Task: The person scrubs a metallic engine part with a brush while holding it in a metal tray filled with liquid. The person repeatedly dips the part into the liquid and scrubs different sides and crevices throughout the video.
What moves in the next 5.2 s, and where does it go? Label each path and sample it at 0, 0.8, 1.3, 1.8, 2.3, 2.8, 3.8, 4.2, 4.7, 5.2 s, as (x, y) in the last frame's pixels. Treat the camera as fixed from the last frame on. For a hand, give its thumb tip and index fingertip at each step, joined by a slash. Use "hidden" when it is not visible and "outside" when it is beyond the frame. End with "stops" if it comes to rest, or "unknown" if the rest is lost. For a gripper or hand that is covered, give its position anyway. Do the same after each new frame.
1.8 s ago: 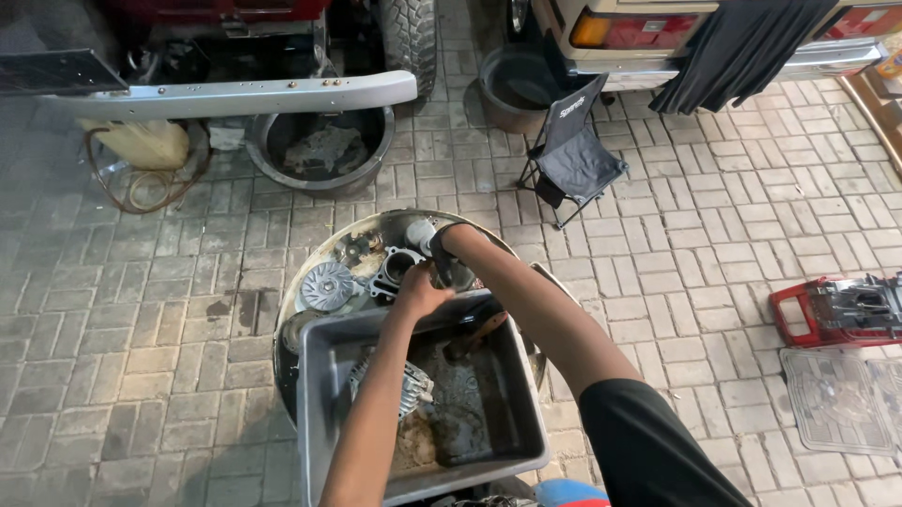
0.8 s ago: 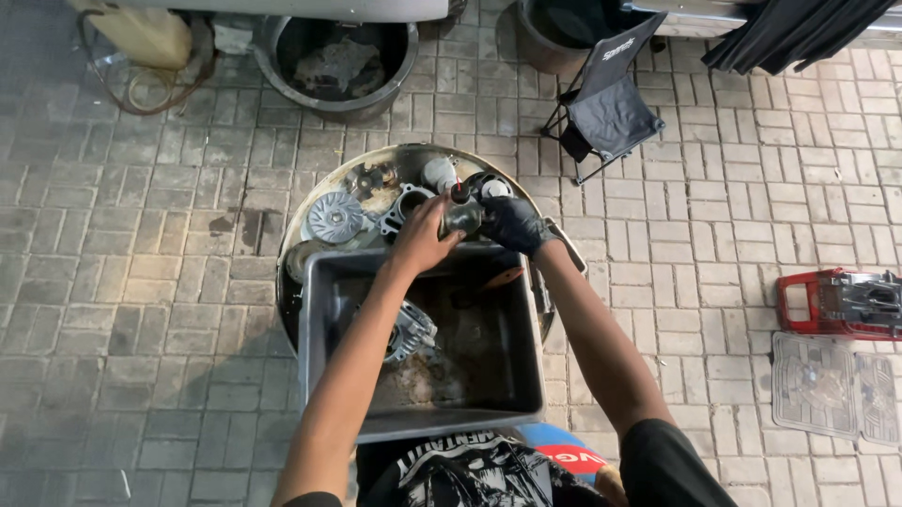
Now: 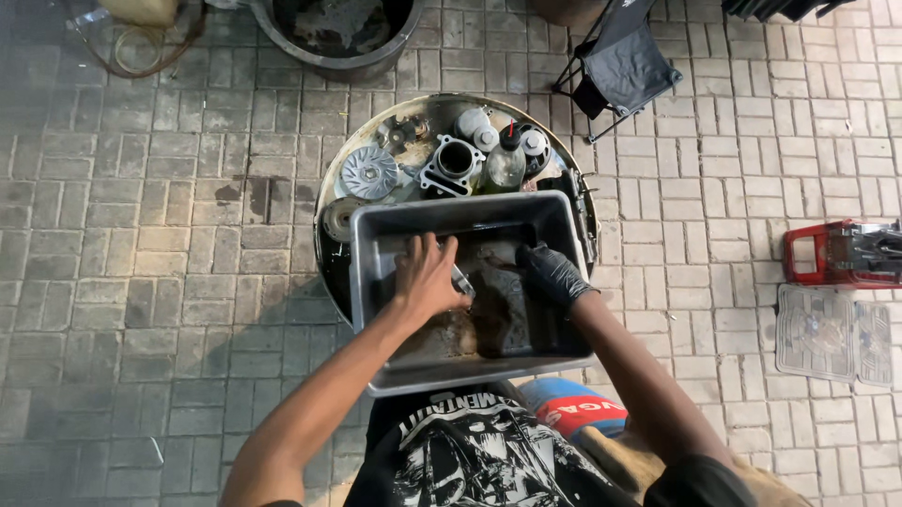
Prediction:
finned metal cylinder head: (437, 282) (436, 275) (430, 279) (434, 269) (433, 268) (436, 269) (434, 269) (450, 265) (438, 261) (435, 256)
brush with orange-brown handle: (513, 268) (497, 275) (488, 271) (536, 272) (533, 239) (547, 278) (565, 298) (552, 297) (535, 307) (518, 313)
left hand: (469, 305)/(452, 247) (451, 309)/(464, 251) (427, 321)/(448, 257) (457, 296)/(444, 231) (449, 296)/(440, 235) (449, 297)/(441, 236) (446, 294)/(432, 237) (441, 269)/(421, 230) (422, 250)/(413, 220) (417, 239)/(401, 222)
right hand: (521, 276)/(515, 256) (503, 279)/(509, 275) (475, 276)/(486, 271) (512, 257)/(514, 253) (509, 243)/(513, 232) (528, 276)/(528, 270) (541, 279)/(541, 280) (528, 287)/(532, 284) (514, 305)/(523, 298) (491, 299)/(504, 291)

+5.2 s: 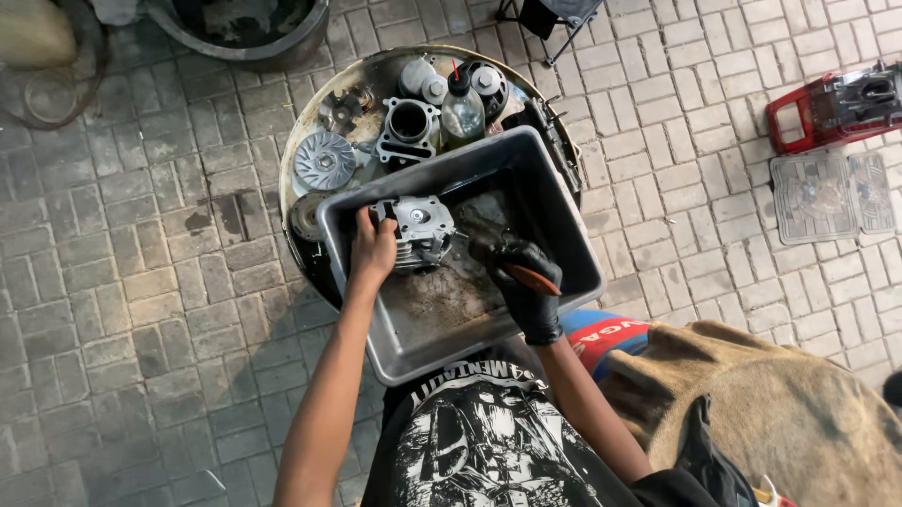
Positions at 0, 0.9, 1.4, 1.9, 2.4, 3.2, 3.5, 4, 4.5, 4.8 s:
brush with orange-brown handle: (513, 269) (505, 262) (487, 280) (483, 287) (484, 263) (480, 261) (482, 262) (486, 256) (481, 259) (486, 250)
left hand: (392, 219)/(372, 204) (388, 220)/(374, 204) (388, 221)/(375, 204) (387, 220)/(374, 202) (388, 220)/(376, 200) (390, 217)/(378, 197) (388, 218)/(378, 199) (389, 219)/(378, 200) (390, 220)/(379, 207) (402, 209)/(395, 206)
right hand: (484, 261)/(494, 249) (476, 254)/(482, 242) (470, 269)/(473, 263) (456, 278)/(462, 274) (461, 257)/(461, 252) (460, 260)/(458, 254) (461, 265)/(458, 255) (459, 266)/(457, 258) (456, 251)/(456, 248) (461, 257)/(461, 251)

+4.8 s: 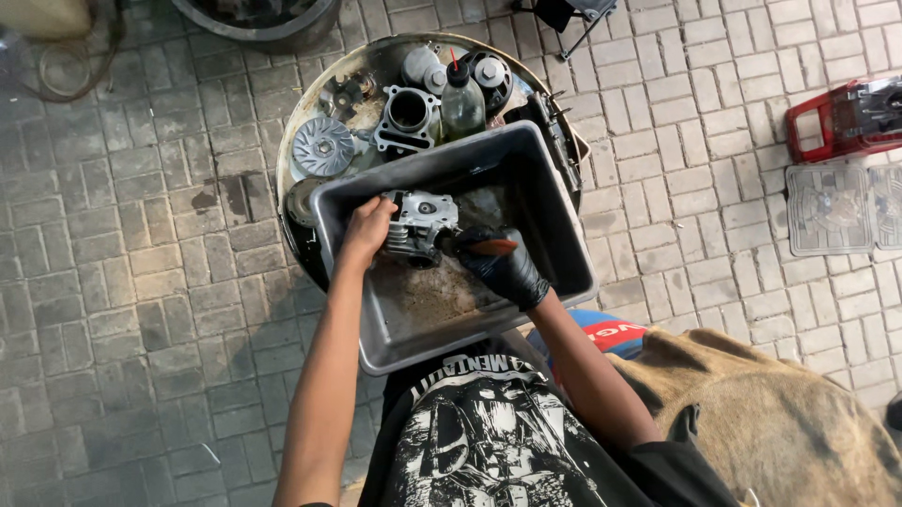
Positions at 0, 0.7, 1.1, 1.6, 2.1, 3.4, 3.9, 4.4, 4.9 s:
brush with orange-brown handle: (478, 246) (486, 238) (474, 245) (481, 243) (473, 244) (487, 249) (477, 263) (478, 272) (485, 251)

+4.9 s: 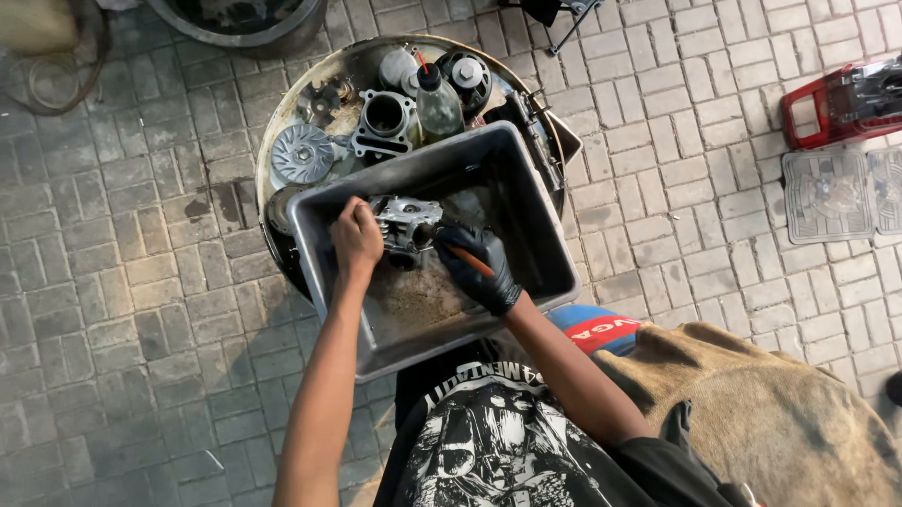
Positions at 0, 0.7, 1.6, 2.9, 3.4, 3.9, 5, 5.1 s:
right hand: (437, 241)/(433, 234) (429, 244)/(426, 239) (441, 239)/(440, 237) (427, 246)/(428, 227) (421, 259)/(425, 244) (425, 247)/(426, 243) (436, 262)/(430, 253) (439, 254)/(433, 249)

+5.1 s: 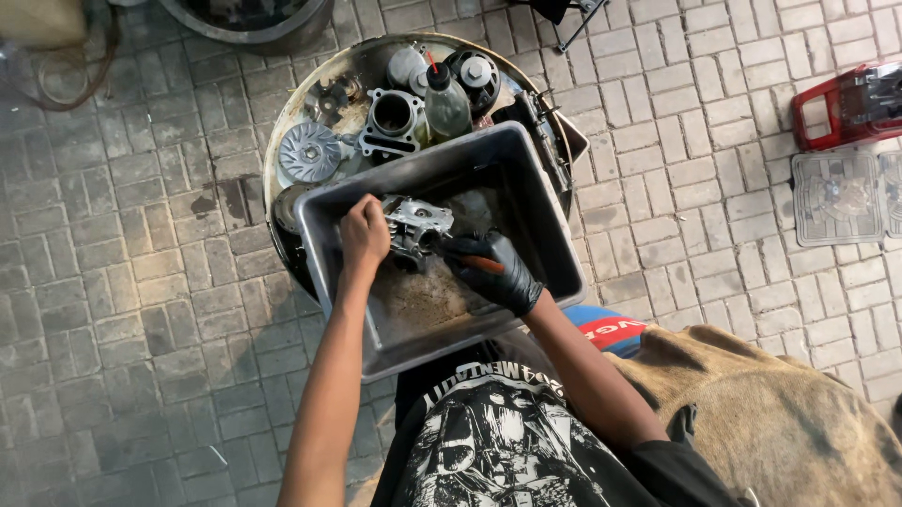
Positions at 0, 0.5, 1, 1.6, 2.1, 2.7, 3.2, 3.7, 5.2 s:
brush with orange-brown handle: (469, 258) (456, 265) (463, 265) (464, 269) (456, 278) (457, 275) (456, 262) (462, 267) (481, 263)
left hand: (373, 203)/(383, 214) (372, 203)/(382, 215) (373, 204)/(383, 216) (370, 203)/(381, 217) (369, 203)/(380, 217) (370, 201)/(380, 217) (370, 201)/(382, 217) (375, 199)/(384, 214) (389, 185)/(394, 209)
right hand: (446, 254)/(439, 249) (428, 258)/(419, 250) (432, 264)/(428, 255) (430, 260)/(426, 252) (434, 261)/(430, 253) (436, 263)/(430, 255) (435, 261)/(431, 243) (436, 248)/(434, 233) (453, 256)/(454, 243)

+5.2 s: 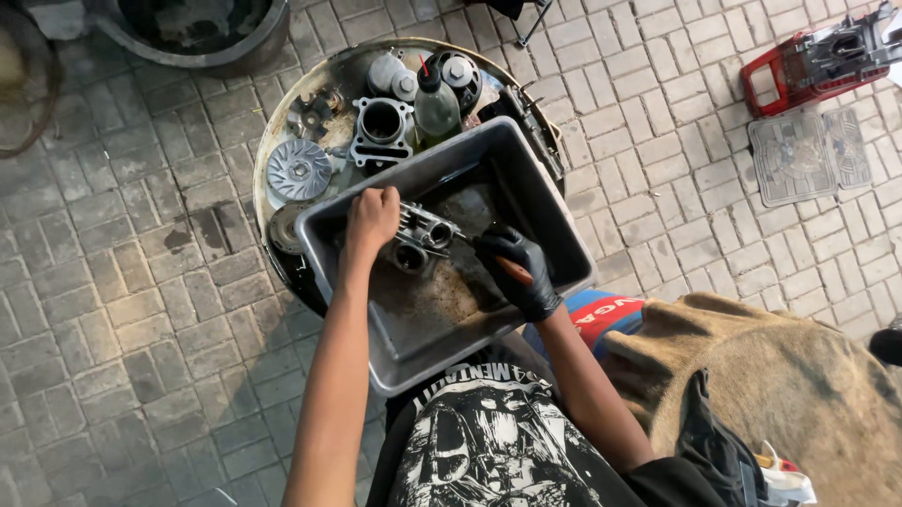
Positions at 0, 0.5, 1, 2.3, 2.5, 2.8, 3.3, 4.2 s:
finned metal cylinder head: (417, 238) (414, 249) (443, 236) (420, 257) stops
brush with orange-brown handle: (499, 259) (506, 247) (507, 229) (485, 177) (511, 174) (499, 220) (504, 245) (503, 242)
left hand: (393, 194)/(399, 217) (394, 203)/(397, 222) (458, 247)/(431, 207) (422, 280)/(402, 220) (427, 276)/(405, 221) (428, 280)/(406, 220) (430, 280)/(410, 223) (430, 279)/(415, 229)
right hand: (470, 256)/(470, 243) (470, 259)/(468, 243) (478, 235)/(475, 226) (472, 182)/(474, 176) (484, 168)/(490, 159) (485, 224)/(493, 220) (466, 245)/(475, 234) (455, 246)/(464, 245)

